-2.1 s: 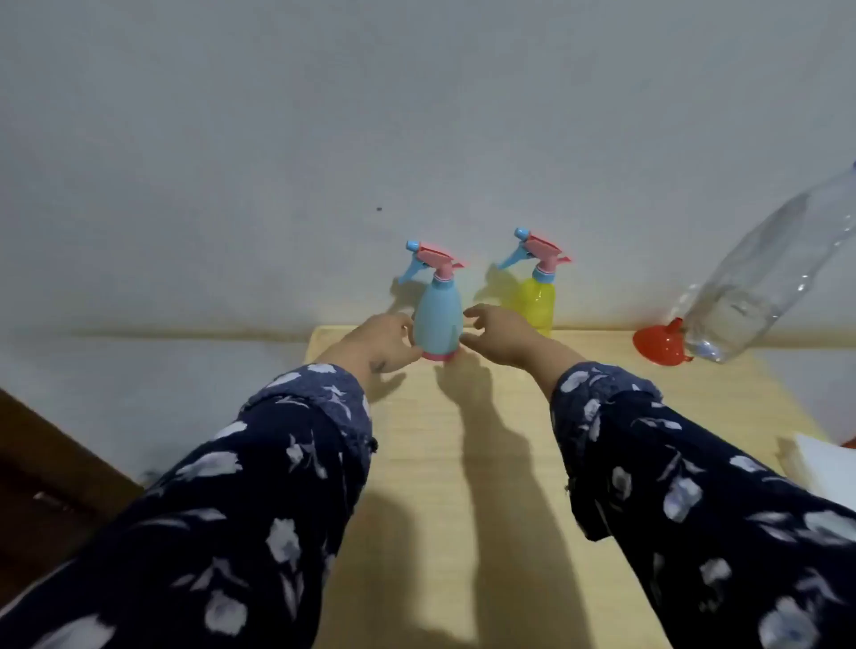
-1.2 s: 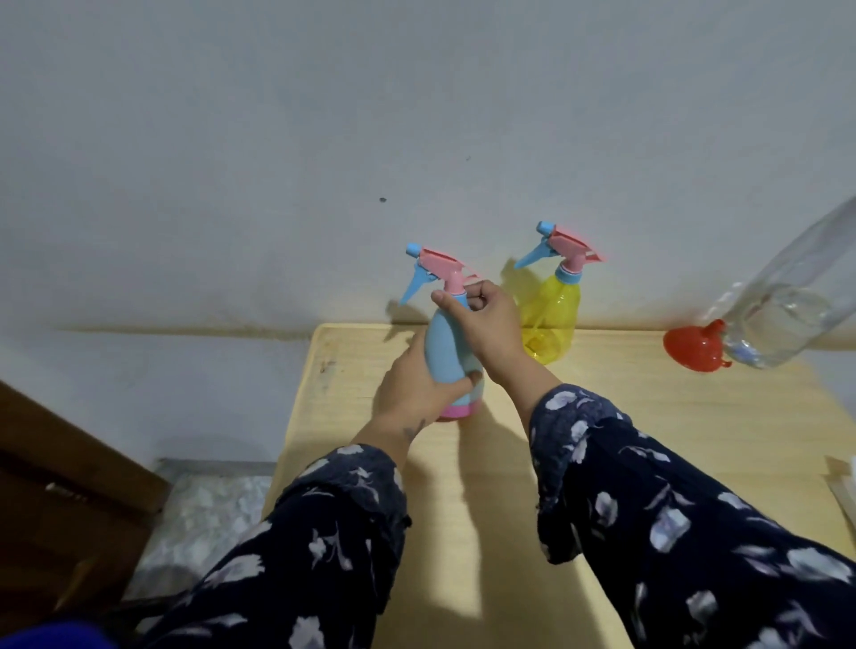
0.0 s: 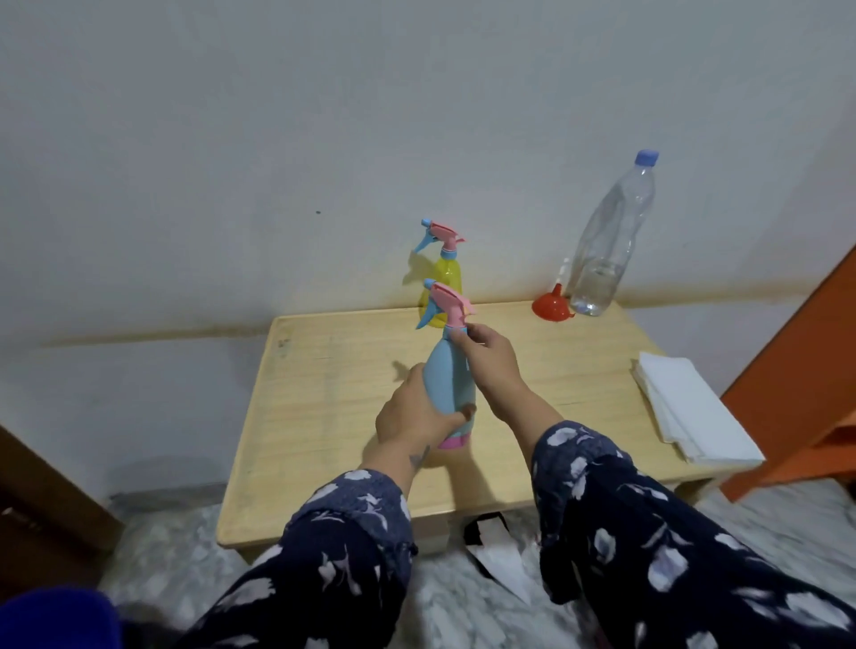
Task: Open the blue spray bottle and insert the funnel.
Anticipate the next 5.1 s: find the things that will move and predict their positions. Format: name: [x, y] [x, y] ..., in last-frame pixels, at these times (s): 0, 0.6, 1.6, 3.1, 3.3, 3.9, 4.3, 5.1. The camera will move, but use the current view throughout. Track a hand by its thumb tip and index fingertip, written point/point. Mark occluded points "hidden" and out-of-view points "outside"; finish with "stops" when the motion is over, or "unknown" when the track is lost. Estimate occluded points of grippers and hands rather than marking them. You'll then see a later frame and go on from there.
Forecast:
blue spray bottle: [449, 384] [520, 395] [438, 401] stops
pink and blue spray nozzle with tube: [449, 302] [526, 289] [527, 395] [520, 394] stops
red funnel: [552, 305] [552, 305] [552, 305] [545, 304] [538, 307] [481, 338] [474, 365] [423, 345]
left hand: [473, 406]/[435, 375] [543, 413]/[505, 377] [468, 418]/[422, 378] [467, 417]/[423, 379] [468, 417]/[419, 378] [460, 403]/[427, 371] [460, 404]/[427, 370] [457, 405]/[416, 372]
right hand: [450, 330]/[450, 331] [530, 315]/[532, 282] [529, 405]/[535, 385] [538, 307]/[554, 294] [529, 315]/[542, 295] [473, 344]/[485, 315] [459, 376]/[464, 332] [405, 368]/[402, 319]

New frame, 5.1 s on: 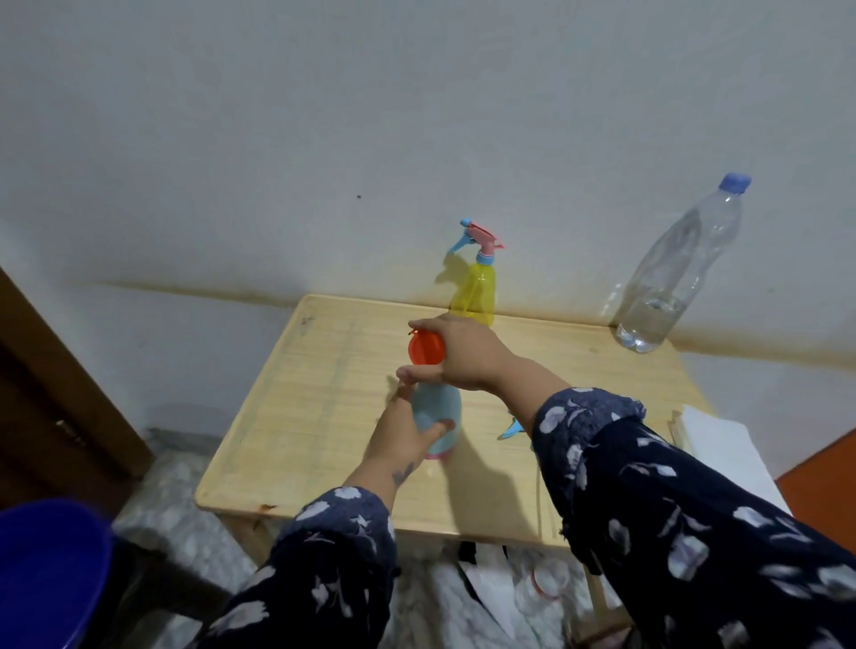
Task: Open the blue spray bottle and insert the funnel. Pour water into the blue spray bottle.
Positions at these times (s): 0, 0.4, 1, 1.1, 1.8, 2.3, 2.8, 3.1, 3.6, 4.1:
red funnel: [427, 351] [433, 353] [444, 353] stops
clear plastic water bottle: [681, 269] [681, 269] [681, 269] [681, 269] [683, 261] [686, 259] [669, 322] [661, 369] [676, 388] [674, 391]
blue bottle cap: [734, 183] [734, 183] [734, 183] [734, 183] [738, 181] [750, 174] [751, 221] [749, 265] [791, 285] [806, 274]
left hand: [453, 421]/[419, 376] [420, 423]/[407, 370] [493, 296]/[491, 280] [530, 299]/[527, 282] [672, 303]/[644, 274] [666, 308]/[643, 272] [652, 384]/[616, 332] [640, 432]/[607, 373] [728, 379]/[659, 300] [729, 354]/[689, 286]
right hand: [398, 372]/[411, 319] [405, 336]/[422, 311] [574, 340]/[583, 328] [606, 340]/[616, 329] [674, 279]/[707, 260] [671, 273]/[698, 259] [646, 345]/[689, 321] [637, 393]/[690, 364] [737, 295]/[766, 284] [726, 269]/[734, 267]

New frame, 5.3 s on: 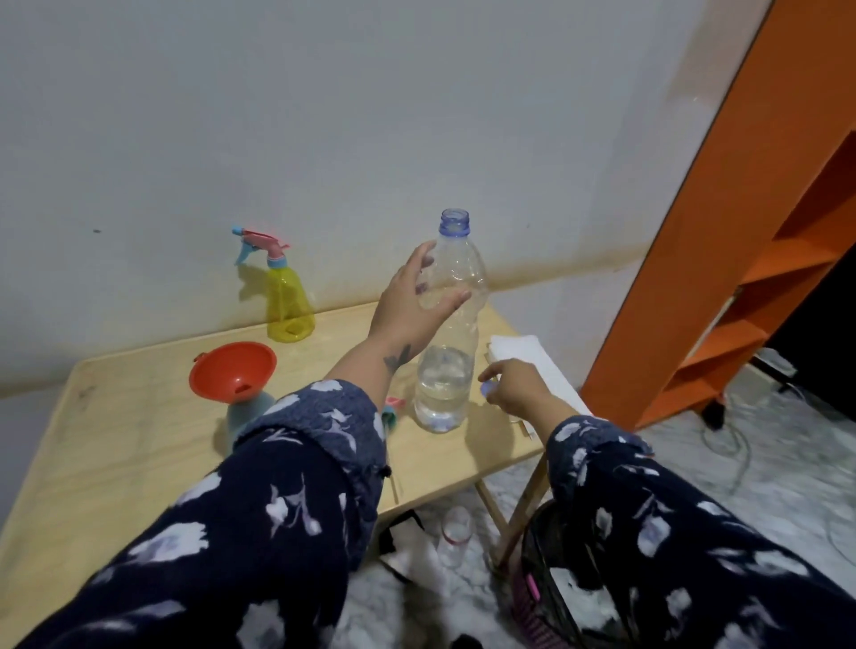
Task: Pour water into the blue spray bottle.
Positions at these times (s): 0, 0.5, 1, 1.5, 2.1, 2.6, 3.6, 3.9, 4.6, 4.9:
blue spray bottle: [247, 416] [247, 416] [247, 416] [247, 416] [266, 434] [271, 433] stops
clear plastic water bottle: [448, 325] [448, 320] [443, 310] [444, 343] [395, 403] [369, 395] [366, 382] [363, 374] [363, 366] [360, 365]
blue bottle cap: [488, 388] [468, 429] stops
left hand: [469, 289]/[434, 241] [466, 289]/[432, 242] [459, 282]/[420, 238] [384, 321]/[362, 310] [266, 426]/[209, 409] [270, 422]/[241, 401] stops
right hand: [489, 388]/[482, 381] [458, 410]/[479, 356] [411, 329]/[487, 269] [409, 346]/[422, 236] [370, 417]/[321, 312] [370, 410]/[300, 309] [392, 393]/[301, 317] [387, 385]/[293, 310] stops

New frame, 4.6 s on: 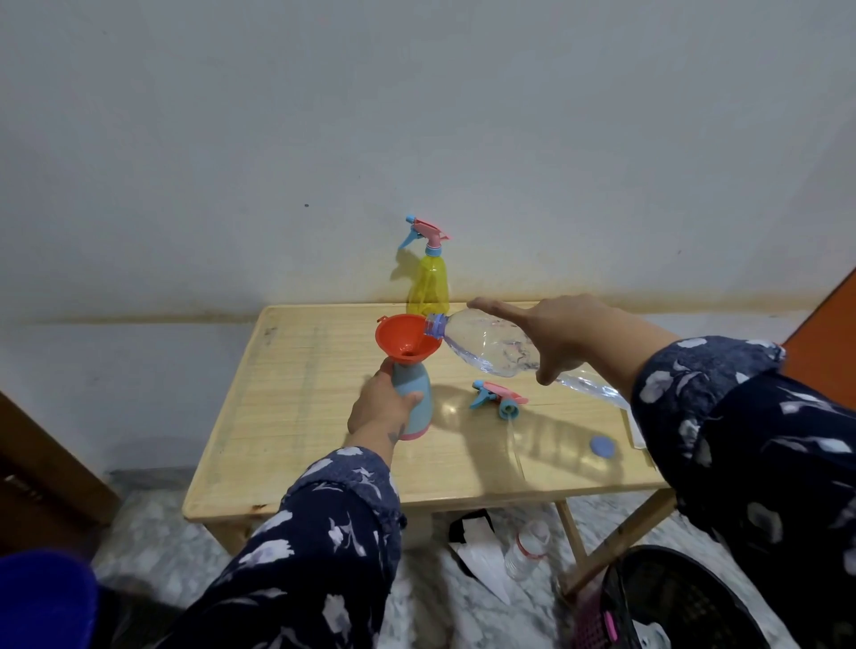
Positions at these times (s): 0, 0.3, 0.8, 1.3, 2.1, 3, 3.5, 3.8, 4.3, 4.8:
red funnel: [408, 337] [408, 337] [408, 337] [408, 337] [408, 337] [408, 337] [408, 337] [408, 337] [401, 333] [503, 339]
clear plastic water bottle: [535, 355] [533, 353] [534, 353] [536, 353] [534, 350] [607, 292] [617, 285] [599, 276] stops
right hand: [544, 372]/[474, 291] [542, 372]/[471, 291] [544, 369]/[474, 288] [546, 368]/[475, 285] [546, 372]/[477, 289] [569, 292]/[639, 242] [578, 307]/[644, 251] [488, 371]/[503, 316] [371, 350]/[426, 317] [487, 341]/[518, 335]

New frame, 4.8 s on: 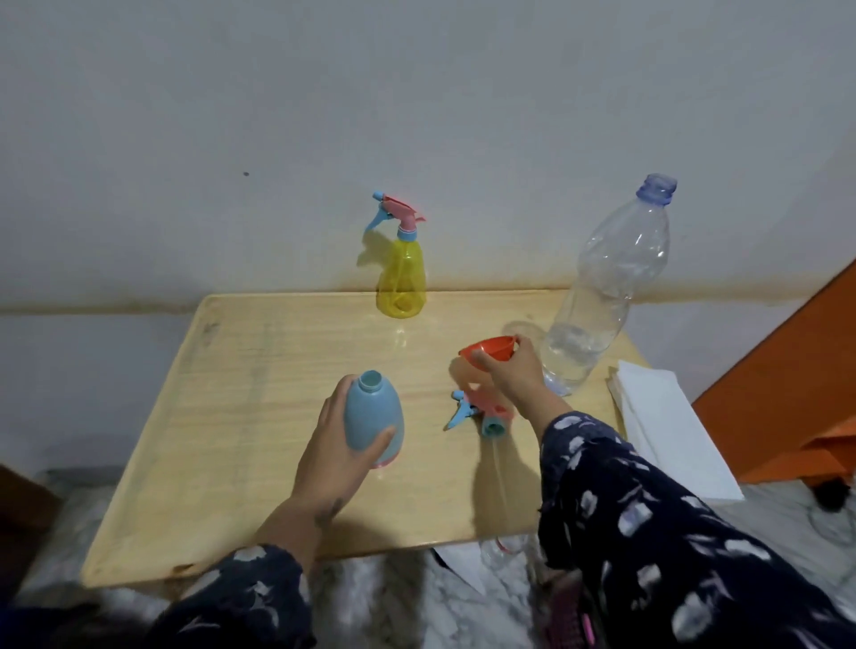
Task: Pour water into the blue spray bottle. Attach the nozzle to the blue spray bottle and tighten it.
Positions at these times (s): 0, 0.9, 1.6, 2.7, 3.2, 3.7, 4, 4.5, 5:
blue spray bottle: [373, 418] [375, 413] [383, 397] [393, 341] [380, 367] [388, 384] [385, 393] [362, 423] [441, 505]
pink and blue spray nozzle with tube: [483, 405] [473, 404] [458, 146] [404, 207] [404, 247] [406, 267] [403, 278] [385, 310] [466, 373]
left hand: [393, 428]/[361, 377] [397, 417]/[355, 366] [412, 398]/[380, 332] [423, 320]/[409, 276] [417, 353]/[390, 292] [423, 369]/[382, 309] [413, 377]/[374, 319] [402, 430]/[350, 358] [400, 467]/[392, 432]
right hand: [470, 352]/[506, 340] [470, 419]/[483, 423] [439, 166]/[477, 156] [385, 243]/[412, 189] [390, 274]/[377, 218] [381, 296]/[384, 234] [386, 304]/[390, 235] [359, 339]/[375, 266] [433, 361]/[444, 335]

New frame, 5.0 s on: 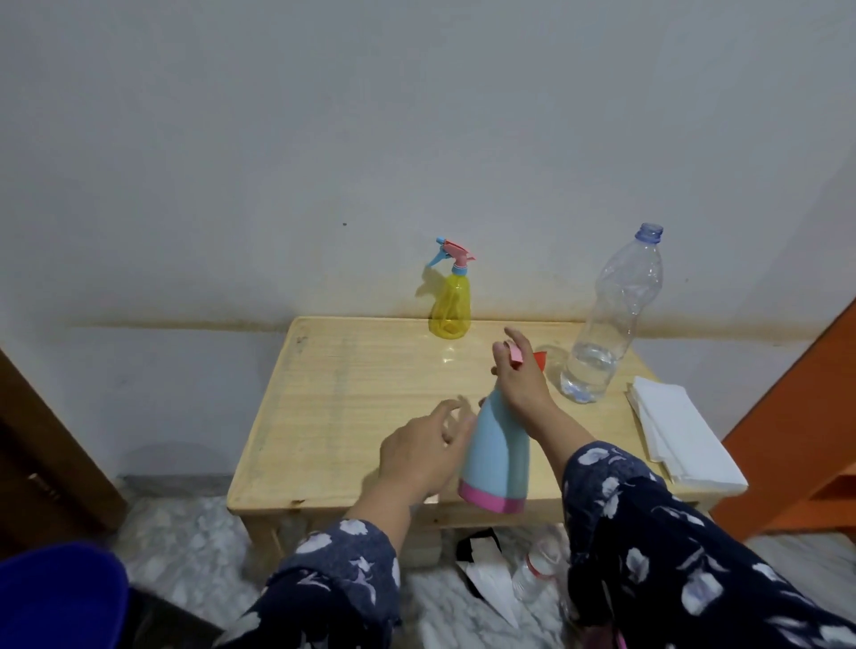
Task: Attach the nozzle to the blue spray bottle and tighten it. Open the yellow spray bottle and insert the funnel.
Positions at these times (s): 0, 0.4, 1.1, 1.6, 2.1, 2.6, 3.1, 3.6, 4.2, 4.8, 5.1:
blue spray bottle: [498, 451] [605, 568] [549, 586] [514, 485] [445, 374] [394, 311] [383, 304] stops
pink and blue spray nozzle with tube: [515, 355] [584, 457] [517, 473] [518, 380] [456, 294] [396, 253] [380, 259] stops
yellow spray bottle: [452, 301] [452, 301] [452, 301] [452, 301] [452, 301] [452, 301] [452, 301] [452, 301] [455, 297] [444, 311] [426, 328]
left hand: [471, 414]/[460, 398] [421, 473]/[417, 462] [407, 497]/[396, 486] [502, 453]/[474, 452] [471, 394]/[423, 366] [396, 326]/[381, 299] [383, 318]/[369, 288] [391, 331]/[368, 303] [463, 310]/[440, 290] [459, 311]/[431, 288] [441, 327]/[415, 305]
right hand: [493, 342]/[498, 329] [554, 439]/[546, 443] [479, 454]/[468, 456] [489, 365]/[480, 352] [429, 364]/[447, 339] [385, 307]/[402, 280] [379, 305]/[392, 283] [423, 315]/[423, 304] [451, 271]/[462, 267] [437, 265]/[446, 273] [428, 274]/[428, 277]

